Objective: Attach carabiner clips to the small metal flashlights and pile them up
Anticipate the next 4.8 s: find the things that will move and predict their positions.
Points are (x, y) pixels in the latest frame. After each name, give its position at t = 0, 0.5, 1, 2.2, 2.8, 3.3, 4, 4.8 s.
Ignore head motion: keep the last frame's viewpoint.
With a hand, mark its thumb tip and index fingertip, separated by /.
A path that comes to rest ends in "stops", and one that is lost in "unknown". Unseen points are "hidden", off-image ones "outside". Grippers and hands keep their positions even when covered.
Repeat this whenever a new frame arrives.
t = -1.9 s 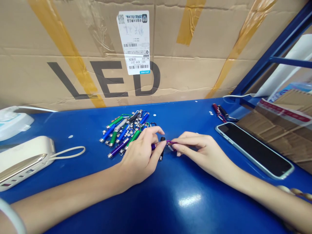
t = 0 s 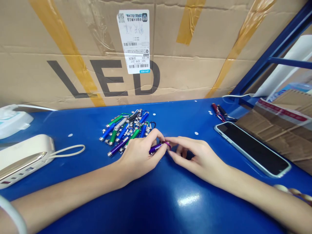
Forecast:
purple metal flashlight: (156, 149) (155, 151) (158, 154) (162, 150) (162, 151) (165, 158) (162, 143) (166, 144)
purple carabiner clip: (169, 145) (171, 149) (169, 150) (173, 141) (172, 139) (178, 129) (172, 133) (163, 139)
silver flashlight end cap: hidden hidden hidden (171, 145) (170, 145) (174, 153) (170, 138) (171, 145)
left hand: (163, 144)/(162, 144) (164, 145)/(159, 156) (166, 149)/(158, 160) (168, 150)/(164, 153) (169, 150)/(166, 151) (171, 157)/(168, 154) (168, 144)/(164, 141) (168, 146)/(162, 148)
right hand: (171, 152)/(162, 142) (172, 153)/(161, 134) (172, 157)/(167, 148) (177, 146)/(172, 144) (177, 146)/(172, 141) (179, 133)/(177, 134) (176, 140)/(169, 137) (171, 144)/(169, 147)

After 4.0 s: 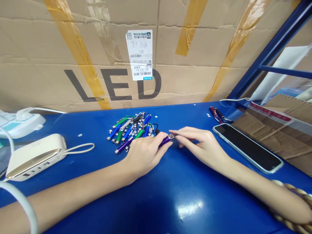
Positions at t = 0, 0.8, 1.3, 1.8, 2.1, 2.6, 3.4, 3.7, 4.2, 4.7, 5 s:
purple metal flashlight: (165, 141) (168, 143) (168, 141) (166, 135) (160, 124) (146, 128) hidden hidden hidden hidden hidden
purple carabiner clip: (173, 132) (166, 137) (166, 137) (166, 137) (166, 137) (166, 137) (166, 137) (166, 137) (166, 137) (163, 142) (164, 144)
silver flashlight end cap: (172, 136) (173, 142) (172, 140) (174, 135) (174, 135) (172, 137) (171, 138) (168, 142) stops
left hand: (170, 141)/(166, 140) (170, 144)/(165, 146) (168, 142)/(164, 146) (168, 135)/(163, 141) (164, 124)/(161, 127) (145, 126)/(148, 127) (138, 131)/(150, 133) (161, 139)/(167, 139) (177, 169)/(183, 162) (177, 171)/(183, 170) (187, 195)/(184, 194)
right hand: (177, 138)/(170, 136) (173, 141)/(171, 144) (172, 139)/(170, 142) (179, 134)/(176, 134) (178, 136)/(174, 135) (175, 138)/(171, 137) (176, 138)/(169, 137) (175, 143)/(165, 135) (175, 143)/(167, 135) (172, 149)/(168, 145) (171, 148)/(166, 142)

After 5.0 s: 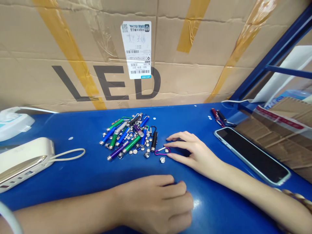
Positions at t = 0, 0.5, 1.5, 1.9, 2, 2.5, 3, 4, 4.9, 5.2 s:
purple carabiner clip: (162, 151) (167, 148) (154, 139) stops
red metal flashlight: (215, 114) (215, 114) (215, 114) (216, 113) (215, 114) (174, 136) (169, 143) (161, 152) (162, 160) (160, 158)
red carabiner clip: (220, 122) (220, 122) hidden hidden hidden (182, 146) (189, 145) (180, 147) (177, 149) (175, 151)
silver flashlight end cap: hidden hidden hidden hidden hidden (177, 138) (177, 143) (166, 147) (169, 155) (164, 153)
left hand: (186, 216)/(183, 211) (178, 199)/(189, 185) (171, 174)/(171, 146) (169, 175)/(180, 150) (169, 176)/(181, 152) (170, 175)/(177, 156) (168, 169)/(165, 140) (163, 151)/(169, 147) (169, 158)/(171, 157) (167, 154)/(169, 159)
right hand: (169, 155)/(164, 148) (174, 146)/(174, 144) (199, 124)/(214, 113) (200, 122)/(210, 128) (200, 123)/(204, 126) (180, 143)/(176, 134) (180, 144)/(177, 142) (185, 148)/(174, 146) (180, 148)/(172, 139) (178, 155)/(170, 149)

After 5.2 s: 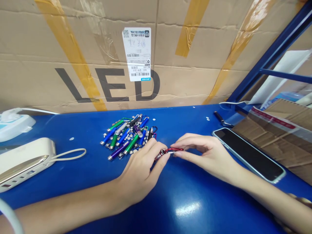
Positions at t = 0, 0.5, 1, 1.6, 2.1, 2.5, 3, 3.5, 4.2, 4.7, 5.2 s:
red metal flashlight: (160, 154) hidden hidden (168, 158) (169, 159) (166, 152) (170, 155) (156, 136) hidden hidden hidden
red carabiner clip: (175, 150) (169, 152) (170, 152) (174, 136) (162, 149) (162, 149) (162, 149) (162, 149) (162, 149) (162, 149) hidden
silver flashlight end cap: (163, 152) hidden hidden (177, 153) (178, 161) (176, 150) (177, 152) (174, 142) (167, 146) (167, 146) hidden
left hand: (167, 153)/(168, 158) (164, 153)/(163, 163) (165, 156)/(165, 164) (170, 161)/(170, 161) (164, 153)/(166, 157) (166, 153)/(166, 153) (170, 156)/(166, 171) (159, 138)/(160, 139) (144, 139)/(155, 131) (156, 146)/(162, 137) (154, 146)/(160, 143)
right hand: (177, 153)/(170, 148) (176, 161)/(166, 145) (176, 159)/(170, 154) (177, 145)/(170, 139) (170, 151)/(169, 155) (174, 153)/(174, 149) (180, 144)/(181, 147) (175, 144)/(175, 143) (173, 157)/(171, 145) (175, 151)/(166, 143) (174, 151)/(163, 142)

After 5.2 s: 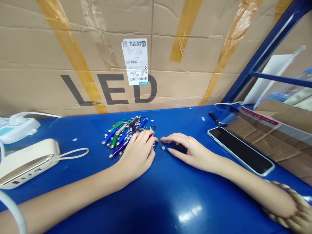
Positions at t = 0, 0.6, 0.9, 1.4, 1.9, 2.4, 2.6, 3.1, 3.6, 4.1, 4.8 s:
black metal flashlight: (214, 117) (214, 117) (209, 115) (201, 120) (188, 122) (205, 118) (207, 122) (199, 123) (189, 125) (178, 127) (170, 148)
black carabiner clip: (222, 124) hidden hidden hidden hidden hidden hidden hidden hidden (183, 133) (182, 144)
left hand: (152, 145)/(158, 142) (159, 153)/(167, 149) (158, 151)/(166, 149) (158, 155)/(165, 149) (163, 163)/(170, 157) (177, 183)/(183, 171) (174, 181)/(178, 168) (159, 162)/(166, 166) (159, 159)/(165, 161) (157, 160)/(166, 160) (156, 151)/(164, 134)
right hand: (170, 148)/(160, 140) (198, 122)/(210, 116) (200, 121)/(207, 121) (195, 126)/(199, 125) (190, 127)/(189, 124) (198, 120)/(195, 117) (200, 121)/(197, 116) (194, 120)/(198, 111) (186, 121)/(181, 123) (175, 133)/(173, 123) (174, 140)/(167, 136)

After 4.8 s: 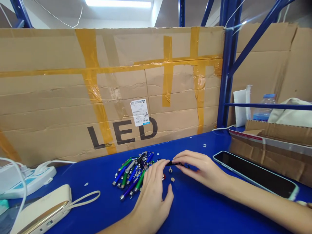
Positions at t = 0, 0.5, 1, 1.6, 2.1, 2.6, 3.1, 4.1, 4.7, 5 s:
black metal flashlight: (171, 163) (167, 178) (163, 175) (160, 170) (158, 182) (163, 187) (164, 189) (164, 181) (167, 179) (168, 179)
black carabiner clip: (184, 166) (179, 173) (174, 167) (170, 165) (171, 172) (174, 181) (176, 186) (176, 168) (182, 170) hidden
left hand: (167, 184)/(170, 163) (168, 179)/(171, 185) (167, 171)/(168, 181) (165, 171)/(166, 169) (166, 173)/(168, 183) (169, 178)/(167, 191) (170, 180)/(167, 195) (168, 177)/(171, 182) (171, 179)/(171, 176) (171, 181)/(173, 177)
right hand: (180, 167)/(173, 164) (178, 177)/(169, 171) (178, 163)/(170, 161) (180, 169)/(169, 167) (178, 180)/(175, 176) (176, 183)/(170, 176) (176, 191)/(177, 190) (178, 174)/(176, 177) (176, 172)/(168, 165) (173, 168)/(174, 176)

